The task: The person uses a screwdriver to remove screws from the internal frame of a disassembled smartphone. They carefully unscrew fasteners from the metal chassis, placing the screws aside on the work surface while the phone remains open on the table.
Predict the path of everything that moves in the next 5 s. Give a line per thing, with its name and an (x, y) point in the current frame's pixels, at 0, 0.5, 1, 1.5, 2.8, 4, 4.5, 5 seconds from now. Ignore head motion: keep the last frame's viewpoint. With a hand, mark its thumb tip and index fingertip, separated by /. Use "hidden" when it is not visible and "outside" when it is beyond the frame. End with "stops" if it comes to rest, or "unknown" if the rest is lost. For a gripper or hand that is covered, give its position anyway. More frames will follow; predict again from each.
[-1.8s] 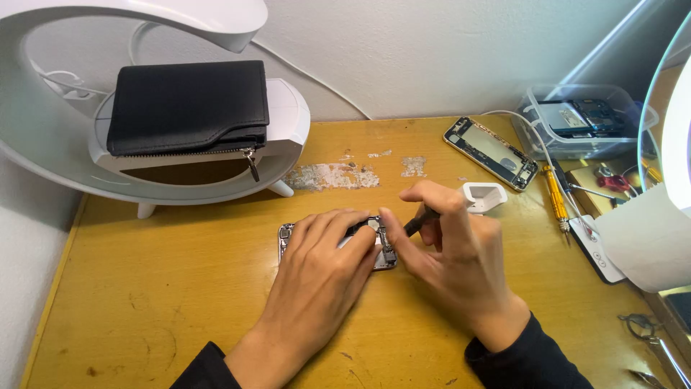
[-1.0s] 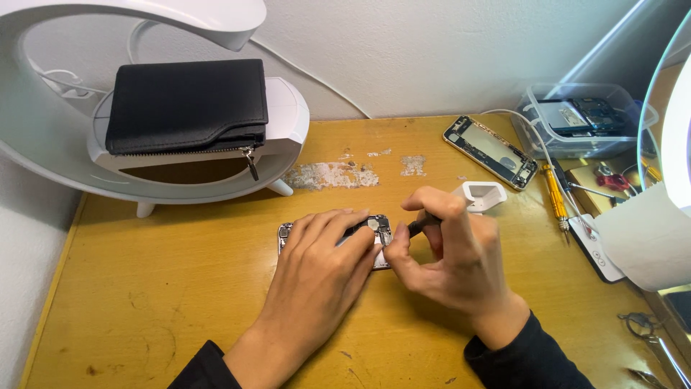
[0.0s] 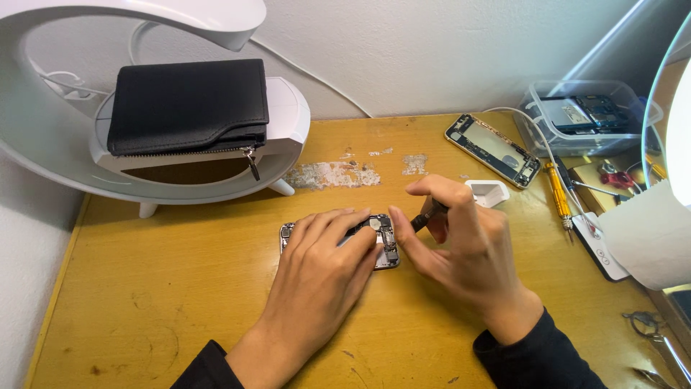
black precision screwdriver: (423, 219) (441, 213) (434, 217) (439, 214) (440, 204) stops
left hand: (378, 250)/(375, 236) (381, 252)/(367, 251) (384, 255)/(365, 252) (380, 251)/(372, 251) (373, 186)/(372, 176) (388, 177)/(372, 173) (380, 177)/(371, 167) (387, 179)/(359, 170)
right hand: (396, 212)/(418, 186) (414, 201)/(453, 178) (399, 211)/(437, 187) (410, 200)/(451, 180) (417, 190)/(449, 173) stops

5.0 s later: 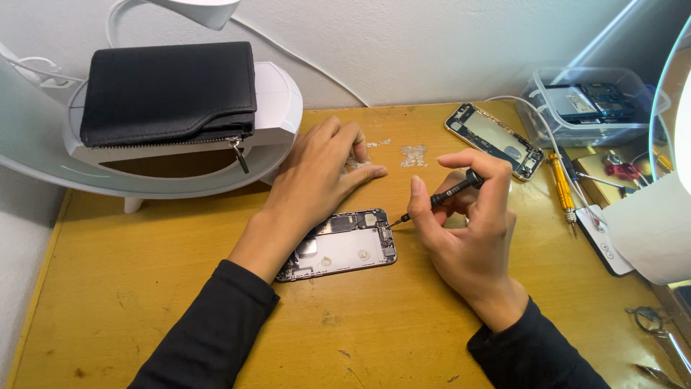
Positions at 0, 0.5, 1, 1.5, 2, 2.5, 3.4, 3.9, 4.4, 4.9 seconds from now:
black precision screwdriver: (439, 199) (445, 200) (441, 201) (439, 201) (438, 201) (437, 201) (417, 209) (413, 208) (415, 206) (408, 211)
left hand: (385, 171)/(356, 162) (380, 160)/(356, 169) (388, 172)/(365, 170) (389, 164)/(370, 170) (384, 173)/(368, 169) (376, 158)/(366, 161) (391, 256)/(385, 224) (399, 255)/(378, 231) (404, 265)/(376, 227) (400, 256)/(376, 231)
right hand: (416, 182)/(449, 165) (423, 181)/(459, 165) (419, 183)/(454, 165) (418, 183)/(449, 165) (415, 185)/(447, 166) (412, 187)/(446, 167) (387, 208)/(414, 179) (396, 217)/(409, 174) (391, 207)/(406, 175) (385, 215)/(397, 181)

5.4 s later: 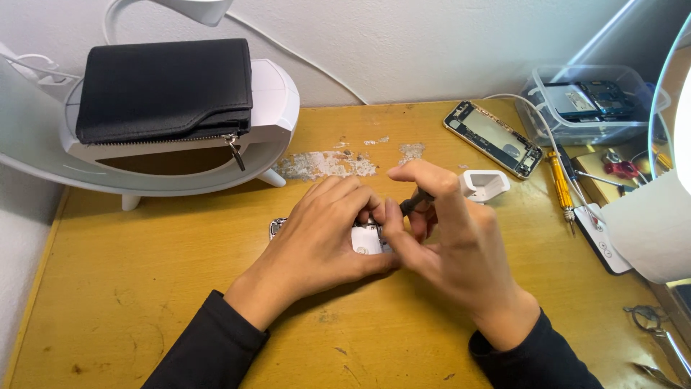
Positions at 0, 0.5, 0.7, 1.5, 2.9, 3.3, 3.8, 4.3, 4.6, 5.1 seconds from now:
black precision screwdriver: (410, 204) (411, 205) (414, 203) (412, 205) (409, 210) (407, 212) (408, 212) (414, 209) (427, 202) (431, 201)
left hand: (396, 254)/(375, 226) (402, 258)/(377, 225) (400, 259)/(375, 225) (404, 254)/(376, 225) (400, 254)/(375, 225) (400, 256)/(375, 226) (400, 260)/(376, 225) (375, 236)/(374, 225) (380, 231)/(374, 226) (383, 229)/(373, 228)
right hand: (393, 207)/(400, 173) (385, 209)/(407, 167) (397, 203)/(412, 165) (398, 206)/(403, 169) (396, 208)/(404, 174) (394, 209)/(398, 177) (395, 205)/(405, 180) (397, 202)/(411, 176) (408, 193)/(431, 166) (411, 190)/(438, 165)

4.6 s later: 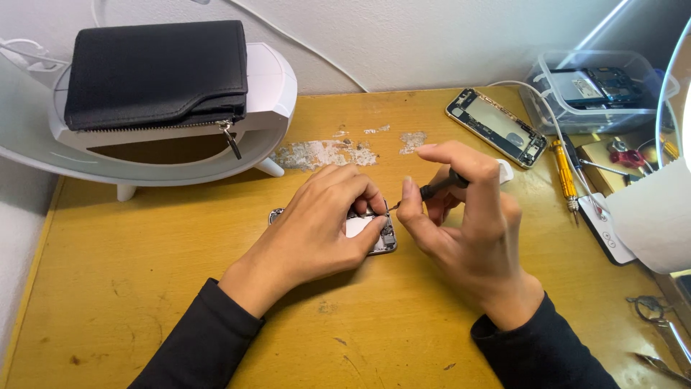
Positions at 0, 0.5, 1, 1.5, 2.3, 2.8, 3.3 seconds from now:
black precision screwdriver: (430, 190) (433, 189) (434, 188) (435, 189) (438, 186) stops
left hand: (381, 220)/(374, 215) (384, 218)/(373, 217) (383, 215)/(372, 215) (381, 214)/(373, 211) (383, 213)/(373, 209) (377, 173)/(368, 175) (376, 161)/(366, 164)
right hand: (409, 181)/(434, 152) (413, 178)/(441, 151) (414, 177)/(444, 152) (417, 178)/(445, 151) (420, 174)/(449, 147) (426, 169)/(455, 144) (422, 172)/(449, 144)

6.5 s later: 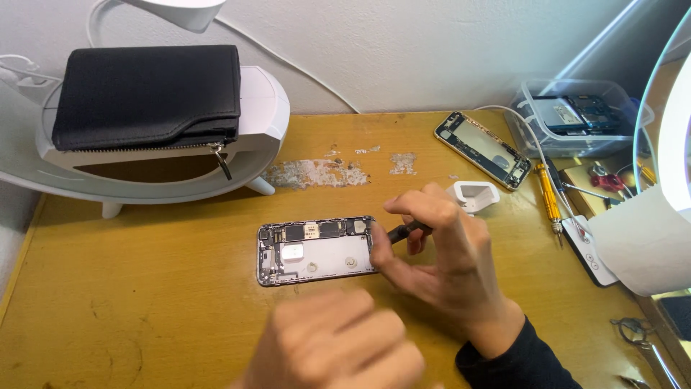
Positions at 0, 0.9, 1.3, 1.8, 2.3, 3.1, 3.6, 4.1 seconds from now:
black precision screwdriver: (399, 232) (402, 230) (400, 233) (403, 231) (403, 229) (436, 211) stops
left hand: (406, 332)/(366, 371) (373, 267)/(375, 246) (373, 266)/(370, 246) (371, 269)/(377, 246) (374, 269)/(369, 247) (374, 267)/(373, 247) (377, 245)/(370, 243) (352, 246)/(360, 247)
right hand: (374, 228)/(397, 209) (389, 229)/(395, 207) (376, 224)/(395, 210) (394, 234)/(393, 205) (376, 224)/(395, 196) (416, 194)/(442, 170) (411, 196)/(436, 169) (410, 195)/(435, 169)

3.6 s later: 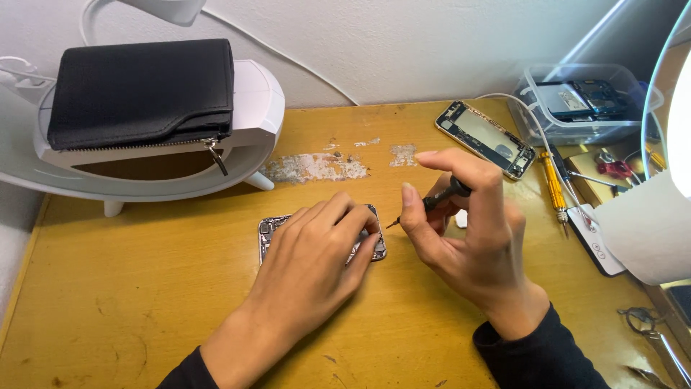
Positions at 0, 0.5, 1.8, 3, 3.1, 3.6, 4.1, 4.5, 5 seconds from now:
left hand: (376, 238)/(369, 236) (351, 240)/(360, 240) (374, 239)/(365, 234) (372, 237)/(366, 235) (372, 231)/(367, 229) (358, 174)/(348, 175) (362, 173)/(354, 175) stops

